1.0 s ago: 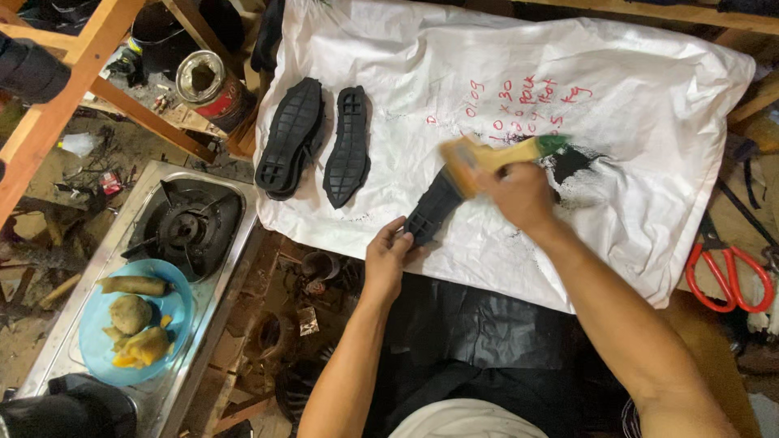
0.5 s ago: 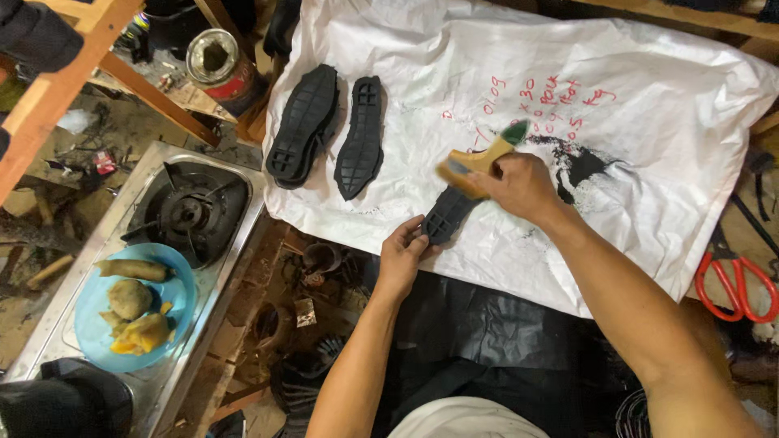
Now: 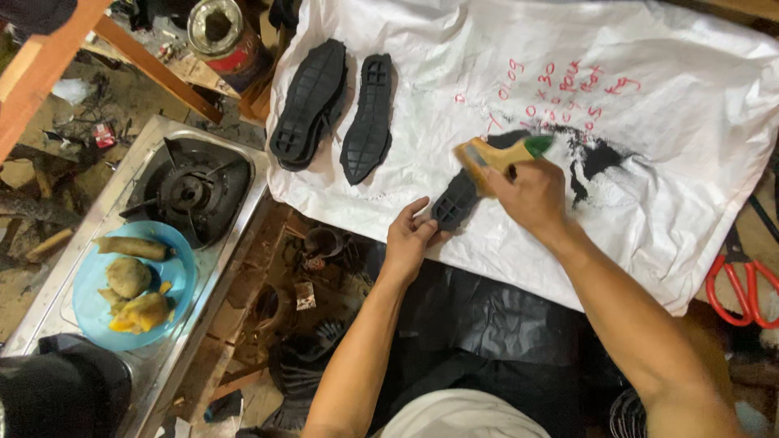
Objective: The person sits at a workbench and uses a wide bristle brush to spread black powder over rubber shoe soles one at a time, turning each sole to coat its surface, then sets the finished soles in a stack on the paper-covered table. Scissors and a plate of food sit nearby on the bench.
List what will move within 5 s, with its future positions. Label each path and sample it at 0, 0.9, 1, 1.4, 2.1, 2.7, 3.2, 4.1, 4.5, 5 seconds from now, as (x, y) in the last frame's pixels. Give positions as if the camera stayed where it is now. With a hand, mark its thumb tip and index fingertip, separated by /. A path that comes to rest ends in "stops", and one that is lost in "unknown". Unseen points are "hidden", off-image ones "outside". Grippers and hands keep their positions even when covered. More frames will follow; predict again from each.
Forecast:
wide wooden brush with green tip: (498, 157) (492, 154) (486, 161) (524, 145) (479, 193) (471, 204) (487, 166) (617, 136) (509, 173) (503, 158)
black rubber shoe sole: (471, 185) (470, 186) (472, 184) (475, 181) (483, 173) (482, 174) (478, 176) (487, 170) (477, 184) (474, 193)
left hand: (432, 224)/(429, 202) (433, 224)/(422, 199) (433, 227)/(422, 201) (433, 226)/(426, 201) (433, 223)/(423, 199) (435, 224)/(425, 198) (434, 224)/(424, 198) (446, 199)/(441, 182) (429, 210)/(432, 202) (429, 216)/(432, 205)
right hand: (475, 185)/(485, 177) (477, 172)/(494, 174) (486, 170)/(506, 173) (522, 154)/(539, 154) (486, 207)/(498, 199) (489, 219)/(484, 209) (469, 195)/(483, 187) (584, 151)/(596, 151) (494, 186)/(500, 181) (491, 168)/(509, 169)

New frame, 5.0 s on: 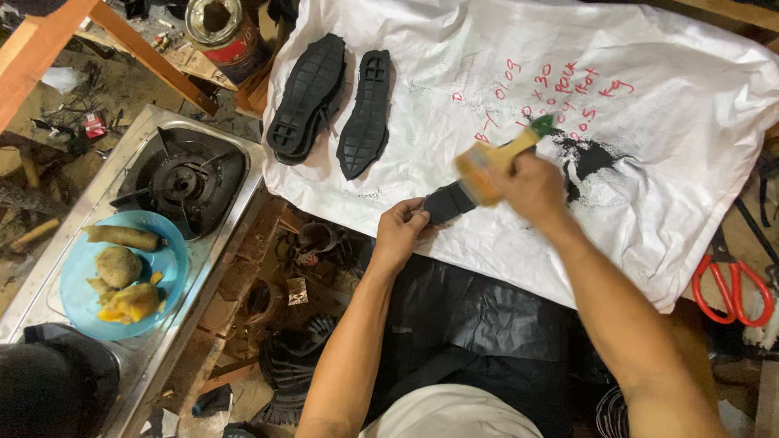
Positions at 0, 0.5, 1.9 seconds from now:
wide wooden brush with green tip: (500, 157) (521, 146) (474, 172)
right hand: (488, 167)/(506, 169) (493, 166)/(517, 167) (465, 186)/(484, 189)

